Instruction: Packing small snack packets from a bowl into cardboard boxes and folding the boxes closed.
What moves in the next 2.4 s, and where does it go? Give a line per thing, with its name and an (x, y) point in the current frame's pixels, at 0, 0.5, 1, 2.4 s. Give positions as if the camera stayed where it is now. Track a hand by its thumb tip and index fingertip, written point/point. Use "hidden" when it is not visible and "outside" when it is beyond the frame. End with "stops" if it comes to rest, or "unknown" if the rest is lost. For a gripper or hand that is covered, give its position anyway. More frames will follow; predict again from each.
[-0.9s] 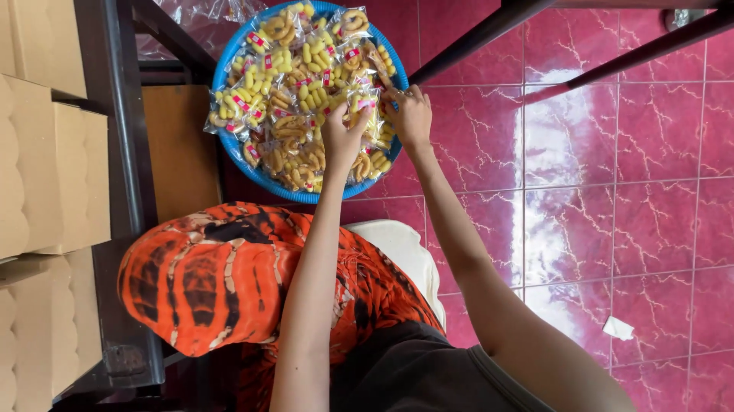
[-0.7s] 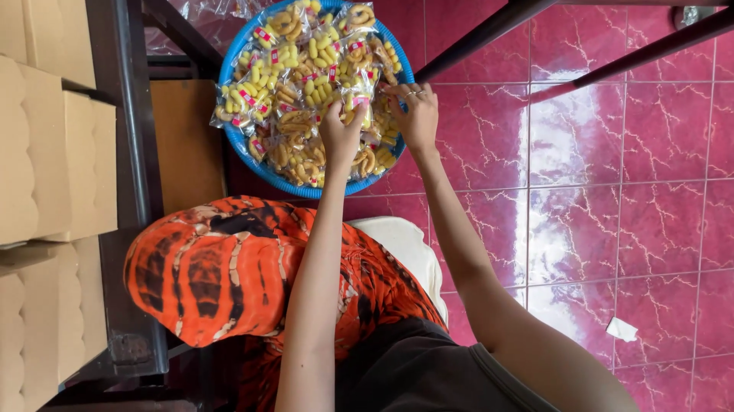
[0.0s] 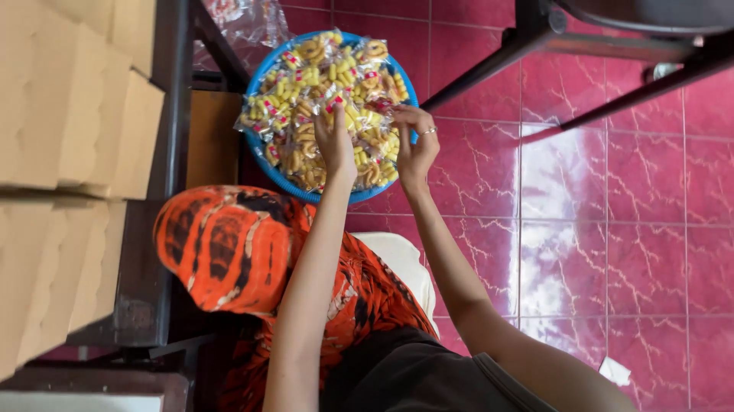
yellow snack packets: (334, 106) (82, 378) outside outside
red snack packet: (382, 108) (180, 303) outside outside
left hand: (339, 101)/(331, 105) (91, 385)/(66, 370) outside outside
right hand: (401, 116)/(395, 116) (218, 299)/(234, 291) outside outside

